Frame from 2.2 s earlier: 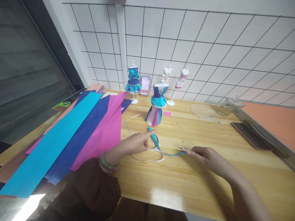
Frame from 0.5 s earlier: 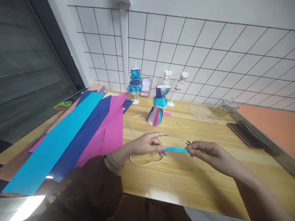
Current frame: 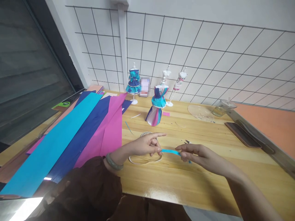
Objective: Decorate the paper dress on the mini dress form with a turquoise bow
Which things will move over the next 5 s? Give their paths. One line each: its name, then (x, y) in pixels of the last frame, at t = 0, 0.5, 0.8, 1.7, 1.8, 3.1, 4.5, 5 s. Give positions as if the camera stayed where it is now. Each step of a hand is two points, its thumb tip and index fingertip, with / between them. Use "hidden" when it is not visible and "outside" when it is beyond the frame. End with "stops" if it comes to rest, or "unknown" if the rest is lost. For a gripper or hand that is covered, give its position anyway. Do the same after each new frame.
turquoise paper strip: (171, 152) (163, 143) (161, 132) (159, 131) (162, 133) (156, 141) (159, 130) (162, 106)
left hand: (164, 151)/(167, 135) (160, 146)/(161, 127) (151, 132)/(151, 114) (159, 137)/(151, 118) (158, 138)/(152, 119) (150, 127)/(139, 112) (157, 131)/(158, 105) (159, 106)/(157, 82)
right hand: (181, 154)/(178, 158) (169, 145)/(172, 152) (168, 135)/(170, 143) (156, 140)/(162, 123) (156, 141)/(162, 123) (154, 139)/(156, 137) (164, 131)/(163, 136) (168, 106)/(167, 111)

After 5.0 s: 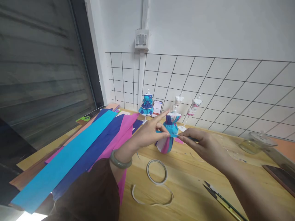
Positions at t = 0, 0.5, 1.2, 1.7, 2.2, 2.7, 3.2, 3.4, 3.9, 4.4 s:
turquoise paper strip: (173, 135) (168, 123) (163, 109) (166, 106) (174, 121) (174, 123) (174, 126) (173, 125) (174, 127) (171, 130)
left hand: (170, 135)/(169, 110) (165, 119)/(161, 106) (163, 115)/(154, 98) (160, 113)/(157, 100) (165, 122)/(159, 107) (164, 123)/(159, 107) (168, 125)/(161, 108) (168, 125)/(163, 108) (168, 125)/(167, 107) (173, 124)/(163, 108)
right hand: (180, 136)/(179, 141) (179, 126)/(172, 121) (171, 106)/(172, 108) (172, 103)/(174, 104) (175, 120)/(176, 123) (176, 121)/(178, 126) (175, 126)/(175, 126) (177, 126)/(175, 125) (176, 128)/(177, 131) (175, 125)/(177, 131)

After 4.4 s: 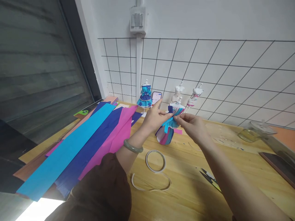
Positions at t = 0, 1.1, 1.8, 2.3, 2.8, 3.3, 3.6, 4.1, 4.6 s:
turquoise paper strip: (170, 121) (170, 117) (170, 118) (173, 118) (174, 119) (177, 125) (172, 119) stops
left hand: (172, 115)/(162, 99) (165, 115)/(168, 98) (166, 116)/(173, 98) (169, 121)/(169, 101) (171, 122)/(171, 102) (177, 120)/(171, 101) (169, 120)/(167, 100) (171, 119)/(166, 97) (171, 119)/(164, 96)
right hand: (174, 116)/(175, 122) (171, 117)/(178, 117) (170, 117)/(171, 115) (173, 119)/(177, 121) (171, 122)/(171, 120) (172, 124)/(169, 120) (175, 122)/(170, 121) (178, 120)/(173, 122) (177, 122)/(175, 126)

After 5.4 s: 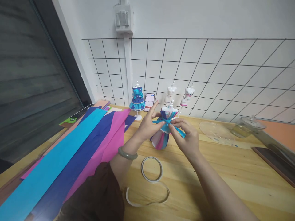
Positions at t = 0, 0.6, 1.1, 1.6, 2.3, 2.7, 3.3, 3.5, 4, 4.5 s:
turquoise paper strip: (168, 123) (168, 125) (167, 125) (167, 124) (168, 126) (167, 125) (166, 130) stops
left hand: (165, 123)/(157, 101) (164, 123)/(160, 102) (164, 125)/(165, 105) (164, 124)/(162, 104) (165, 123)/(161, 104) (163, 123)/(160, 103) (164, 124)/(159, 102) (164, 124)/(161, 102) (164, 124)/(165, 103) (165, 124)/(164, 107)
right hand: (171, 127)/(171, 129) (171, 128)/(173, 133) (170, 129)/(171, 132) (171, 129)/(172, 132) (168, 131)/(168, 132) (168, 131)/(169, 134) (173, 103)/(172, 102) (165, 103)/(161, 107) (165, 104)/(163, 108) (179, 124)/(178, 127)

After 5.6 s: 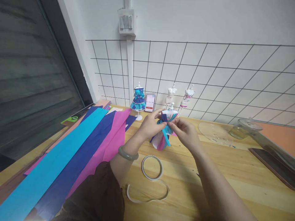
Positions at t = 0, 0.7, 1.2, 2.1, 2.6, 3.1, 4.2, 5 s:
turquoise paper strip: (166, 127) (164, 127) (165, 127) (165, 125) (165, 126) (163, 133) (169, 132) (173, 130)
left hand: (167, 123)/(167, 108) (167, 124)/(170, 114) (166, 124)/(170, 115) (165, 122)/(168, 114) (164, 122)/(167, 115) (164, 122)/(167, 113) (162, 123)/(170, 113) (164, 124)/(167, 111)
right hand: (169, 123)/(170, 127) (169, 123)/(170, 126) (170, 124)/(171, 124) (166, 134)/(168, 130) (158, 133)/(161, 130) (159, 132)/(160, 132) (165, 133)/(164, 131) (169, 130)/(166, 127)

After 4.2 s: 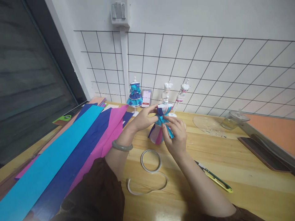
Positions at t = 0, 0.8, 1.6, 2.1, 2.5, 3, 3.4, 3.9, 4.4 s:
turquoise paper strip: (166, 126) (170, 124) (174, 121) (174, 119) (173, 118) (172, 118) (171, 117) stops
left hand: (160, 118)/(167, 108) (161, 118)/(164, 106) (162, 119)/(166, 110) (162, 119)/(167, 110) (161, 119)/(166, 109) (166, 118)/(165, 110) (164, 116)/(164, 111) (164, 117)/(163, 109) (167, 119)/(166, 109)
right hand: (163, 127)/(162, 125) (166, 124)/(164, 121) (171, 122)/(168, 119) (171, 119)/(169, 119) (169, 117)/(168, 117) (169, 117)/(166, 117) (169, 117)/(166, 117) (188, 112)/(186, 109) (212, 144)/(210, 137)

